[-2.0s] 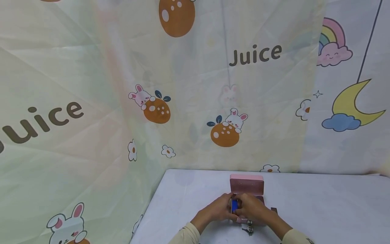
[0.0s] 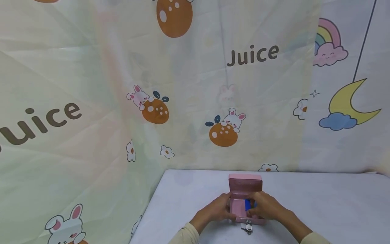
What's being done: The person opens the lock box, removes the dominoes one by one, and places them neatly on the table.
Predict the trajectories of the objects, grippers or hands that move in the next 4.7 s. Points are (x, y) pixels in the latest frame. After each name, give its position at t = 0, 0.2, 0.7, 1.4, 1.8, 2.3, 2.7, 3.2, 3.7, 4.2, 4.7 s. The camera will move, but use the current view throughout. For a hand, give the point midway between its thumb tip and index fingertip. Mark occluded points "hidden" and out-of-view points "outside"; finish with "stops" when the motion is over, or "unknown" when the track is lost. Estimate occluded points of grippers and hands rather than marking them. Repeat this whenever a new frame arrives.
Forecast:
dark blue domino: (247, 204) (249, 204) (253, 205) (258, 205) (259, 205) (262, 205) (266, 206) (275, 208) (280, 211) stops
right hand: (247, 209) (249, 209) (253, 209) (258, 210) (260, 209) (263, 209) (267, 211) (275, 212) (280, 215) stops

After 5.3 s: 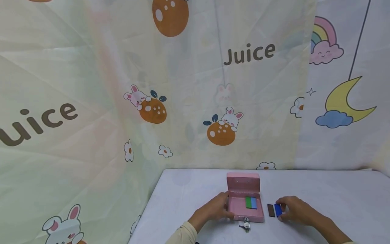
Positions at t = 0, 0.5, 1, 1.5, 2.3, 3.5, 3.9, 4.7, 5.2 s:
light blue domino: (254, 203) (254, 203) (254, 203) (254, 203) (254, 203) (242, 205) (238, 206) stops
green domino: (248, 202) (248, 202) (248, 202) (248, 202) (248, 202) (237, 205) (233, 207) stops
right hand: (279, 215) (279, 215) (279, 214) (272, 208) (257, 205) (241, 209) (236, 208) stops

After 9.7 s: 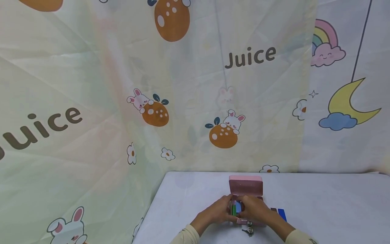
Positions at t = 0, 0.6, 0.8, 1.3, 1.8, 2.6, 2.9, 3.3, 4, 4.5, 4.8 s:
light blue domino: (238, 207) (242, 207) (244, 207) (247, 207) (250, 207) (254, 206) (256, 206) (257, 205) (261, 204) (265, 204) (267, 205)
right hand: (239, 212) (242, 211) (244, 211) (247, 212) (250, 212) (253, 211) (255, 211) (257, 209) (261, 209) (265, 209) (268, 210)

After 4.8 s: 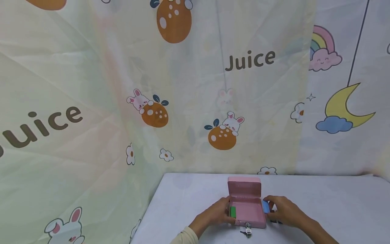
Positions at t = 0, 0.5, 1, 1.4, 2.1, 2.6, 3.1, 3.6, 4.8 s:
light blue domino: (266, 207) (271, 208) (274, 209) (277, 211) (286, 214) stops
right hand: (266, 211) (269, 213) (274, 214) (276, 215) (285, 219) stops

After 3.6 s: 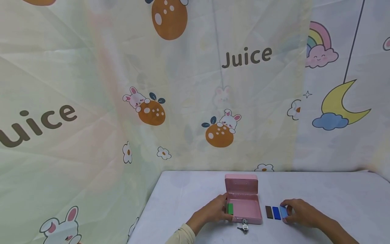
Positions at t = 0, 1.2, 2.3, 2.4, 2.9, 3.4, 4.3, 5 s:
right hand: (283, 217) (282, 217) (249, 206) (245, 207) (235, 209) (232, 211) stops

